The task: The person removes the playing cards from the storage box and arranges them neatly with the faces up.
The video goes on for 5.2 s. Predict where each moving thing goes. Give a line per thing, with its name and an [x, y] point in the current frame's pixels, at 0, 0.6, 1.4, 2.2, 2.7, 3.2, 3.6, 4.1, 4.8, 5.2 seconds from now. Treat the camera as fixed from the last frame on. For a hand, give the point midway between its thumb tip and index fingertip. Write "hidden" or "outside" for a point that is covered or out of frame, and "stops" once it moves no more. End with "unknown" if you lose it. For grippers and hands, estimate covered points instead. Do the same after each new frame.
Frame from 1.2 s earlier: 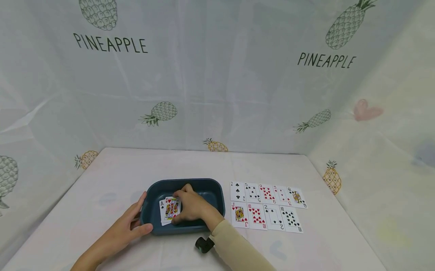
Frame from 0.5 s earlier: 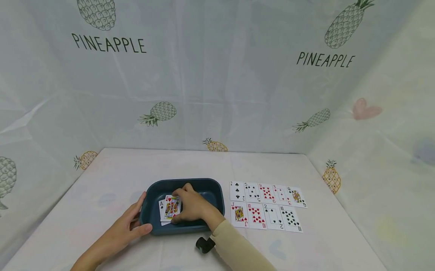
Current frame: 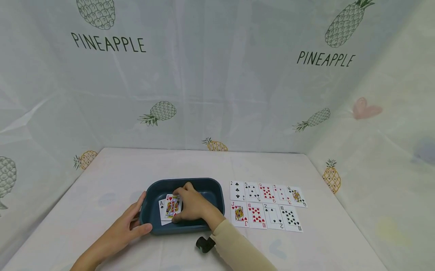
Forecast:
king of hearts card: [173, 206] [170, 209] [225, 189] [290, 201] [308, 214] [308, 219] stops
right hand: [171, 210] [170, 211] [227, 193] [292, 204] [311, 218] [311, 225] [311, 227] [310, 228] [221, 188] [179, 197]

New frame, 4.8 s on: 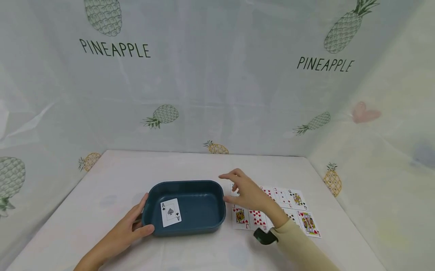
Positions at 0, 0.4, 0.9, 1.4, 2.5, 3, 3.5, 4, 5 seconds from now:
ace of spades card: [171, 212] [171, 212] [171, 212] [171, 212] [178, 202] [200, 192] [242, 191] [294, 195] [328, 221]
right hand: [223, 190] [181, 198] [167, 213] [169, 214] [174, 204] [198, 195] [242, 193] [294, 198] [329, 225]

